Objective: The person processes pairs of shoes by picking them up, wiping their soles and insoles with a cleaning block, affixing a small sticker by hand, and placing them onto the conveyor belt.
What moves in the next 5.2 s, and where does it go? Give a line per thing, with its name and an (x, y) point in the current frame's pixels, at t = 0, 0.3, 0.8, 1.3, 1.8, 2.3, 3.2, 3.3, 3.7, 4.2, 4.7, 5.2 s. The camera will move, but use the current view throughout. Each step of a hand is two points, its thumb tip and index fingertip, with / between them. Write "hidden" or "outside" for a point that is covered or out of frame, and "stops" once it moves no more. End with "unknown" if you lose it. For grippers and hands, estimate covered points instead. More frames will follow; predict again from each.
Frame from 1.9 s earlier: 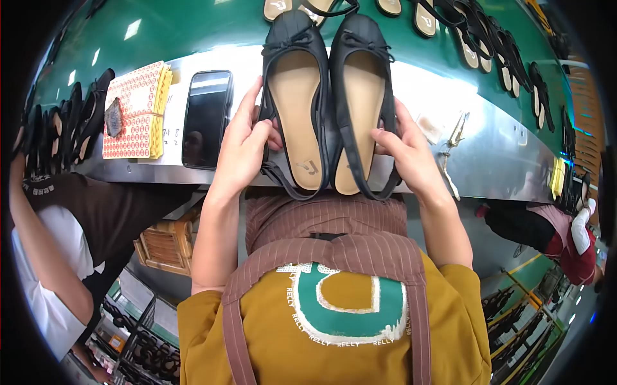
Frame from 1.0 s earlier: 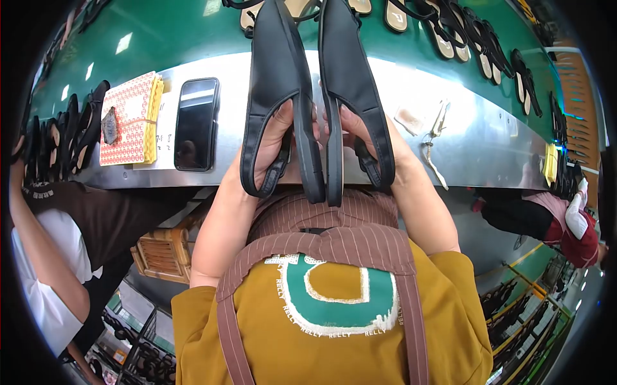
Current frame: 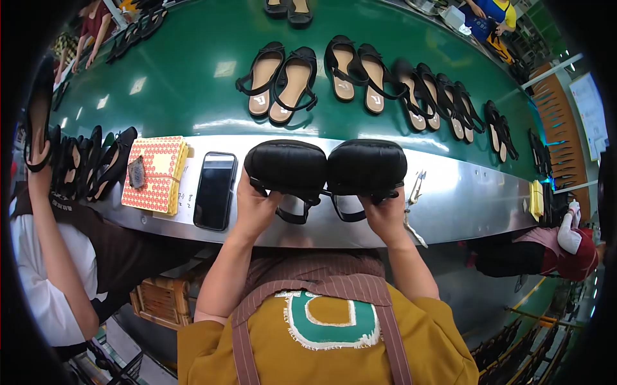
black slingback shoe with bow: (285, 171) (287, 176) (298, 161) (301, 176) (276, 170) (295, 149) (302, 166) (302, 168) (301, 177) (293, 174) (295, 168) (293, 175)
black slingback shoe with bow: (366, 170) (369, 169) (363, 159) (336, 176) (378, 168) (355, 147) (353, 166) (352, 168) (339, 169) (371, 173) (364, 168) (354, 179)
left hand: (283, 190)/(271, 158) (288, 192)/(262, 163) (273, 190)/(280, 158) (295, 193)/(274, 157) (227, 185)/(280, 185) (311, 208)/(254, 159) (307, 213)/(259, 157) (308, 214)/(259, 157) (280, 210)/(284, 164) (244, 193)/(294, 186) (252, 179)/(311, 193) (268, 179)/(307, 178)
right hand: (355, 192)/(368, 167) (348, 199)/(367, 169) (382, 190)/(374, 156) (349, 199)/(352, 158) (419, 182)/(378, 173) (344, 203)/(384, 156) (357, 196)/(379, 158) (357, 196)/(378, 158) (375, 202)/(363, 161) (399, 196)/(362, 188) (384, 191)/(344, 188) (369, 190)/(335, 189)

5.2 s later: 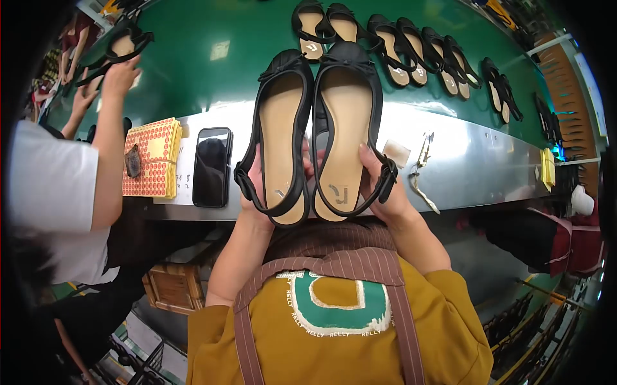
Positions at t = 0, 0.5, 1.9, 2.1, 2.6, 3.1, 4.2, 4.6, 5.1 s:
black slingback shoe with bow: (282, 137) (284, 142) (295, 141) (299, 135) outside outside stops
black slingback shoe with bow: (345, 132) (345, 136) (333, 187) (299, 196) outside outside stops
black slingback shoe with bow: (389, 50) (389, 50) (389, 50) (389, 50) (389, 50) (389, 50) (312, 156) (313, 162) (308, 151)
black slingback shoe with bow: (412, 50) (412, 50) (412, 50) (412, 50) (412, 50) (412, 50) (412, 50) (359, 154) (357, 156)
left hand: (257, 144)/(297, 138) (256, 145)/(290, 132) (251, 125)/(310, 116) (296, 147)/(316, 127) (284, 126)/(330, 128) (301, 135)/(330, 134) (315, 161)/(282, 135) (297, 167)/(282, 140) (294, 169)/(283, 140)
right hand: (362, 142)/(326, 144) (354, 142)/(337, 144) (354, 172)/(371, 149) (370, 228)/(376, 181) outside (308, 55)/(317, 39) (371, 198)/(369, 176) (379, 151)/(382, 129) (391, 156)/(382, 127)

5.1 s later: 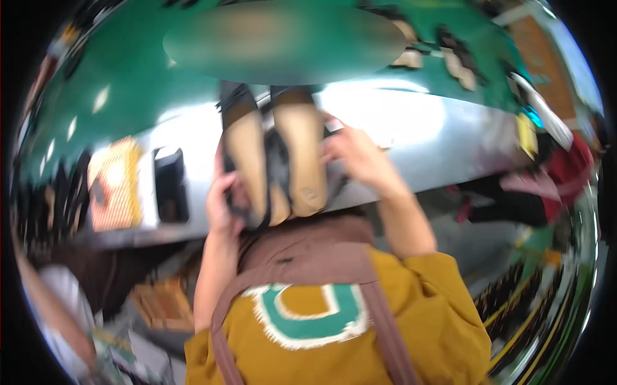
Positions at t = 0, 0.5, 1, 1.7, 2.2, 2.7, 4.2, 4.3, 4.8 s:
black slingback shoe with bow: (246, 154) (259, 155) (250, 153) (245, 148) (235, 150) (243, 152) (237, 154) (240, 154) (239, 169)
black slingback shoe with bow: (301, 149) (298, 140) (298, 140) (292, 136) (326, 130) (281, 109) (305, 128) (307, 129) (313, 135)
left hand: (232, 176)/(223, 146) (241, 161)/(227, 140) (261, 155)/(272, 154) (260, 160)/(256, 142) (246, 173)/(226, 150) (257, 168)/(254, 148) (228, 193)/(230, 145) (226, 195)/(233, 150) (188, 201)/(248, 156)
right hand: (333, 145)/(321, 115) (317, 147)/(326, 118) (284, 152)/(277, 134) (283, 181)/(278, 128) (316, 159)/(318, 132) (250, 133)/(274, 135) (332, 156)/(309, 120) (340, 150)/(312, 119) (353, 144)/(311, 128)

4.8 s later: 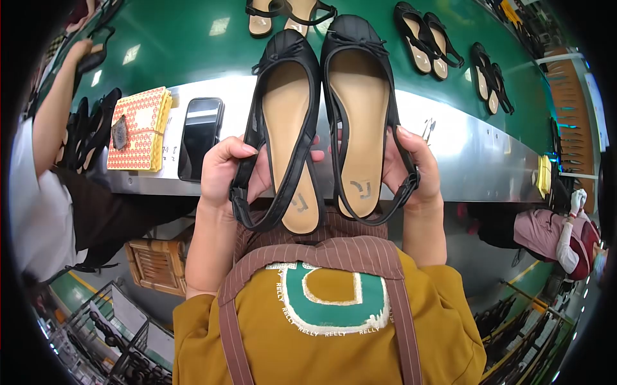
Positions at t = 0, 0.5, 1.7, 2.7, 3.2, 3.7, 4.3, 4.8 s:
black slingback shoe with bow: (286, 130) (287, 125) (292, 151) (230, 148) (168, 153) (140, 159) (149, 156) (202, 119)
small round red sticker: hidden hidden hidden hidden hidden hidden (187, 22) (194, 127)
left hand: (228, 149)/(302, 117) (250, 148)/(283, 113) (273, 130)/(272, 118) (185, 192)/(231, 148) (141, 178)/(174, 184) (121, 173)/(147, 166) (141, 186)/(174, 155) (229, 172)/(219, 115)
right hand: (403, 130)/(364, 108) (384, 128)/(362, 104) (303, 164)/(337, 94) (236, 71)/(237, 68) (148, 129)/(145, 126) (147, 126)/(148, 119) (181, 18)/(190, 16) (194, 125)/(204, 123)

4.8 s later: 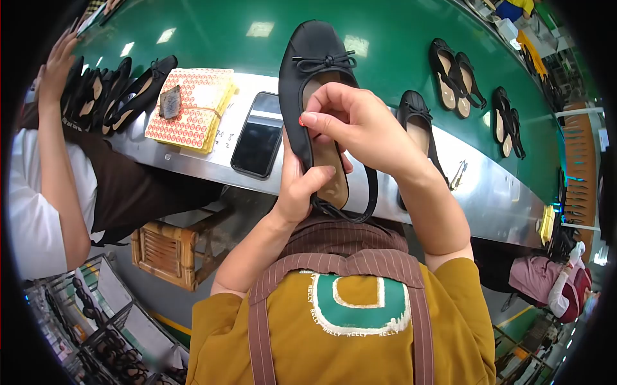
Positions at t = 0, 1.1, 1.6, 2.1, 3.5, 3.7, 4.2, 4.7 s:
black slingback shoe with bow: (318, 116) (358, 136) (369, 137) outside (445, 24) stops
black slingback shoe with bow: (417, 140) (417, 140) (408, 139) outside (420, 11) stops
left hand: (330, 173)/(320, 116) (353, 159)/(360, 140) (373, 155)/(377, 138) (363, 138)/(379, 133) (367, 193)/(364, 186) (382, 227)/(376, 222) unknown
right hand: (306, 119)/(313, 119) (441, 147)/(450, 140) (390, 137)/(403, 136) outside (362, 129)/(367, 135) (363, 132)/(365, 139) (368, 125)/(368, 138) (365, 124)/(369, 134)

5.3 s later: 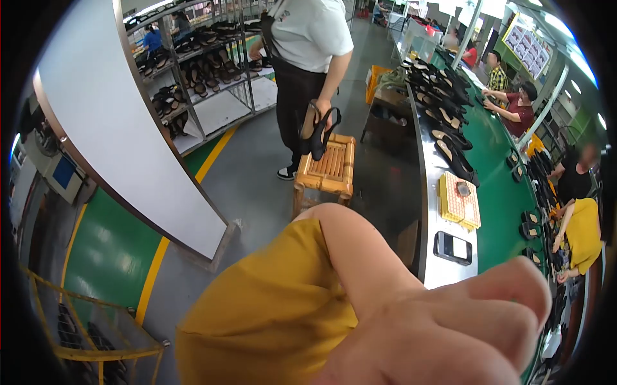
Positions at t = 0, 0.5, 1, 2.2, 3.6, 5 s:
left hand: outside outside (325, 355)/(374, 330) (396, 346)/(455, 309) (533, 309)/(524, 300) (550, 261)/(536, 280)

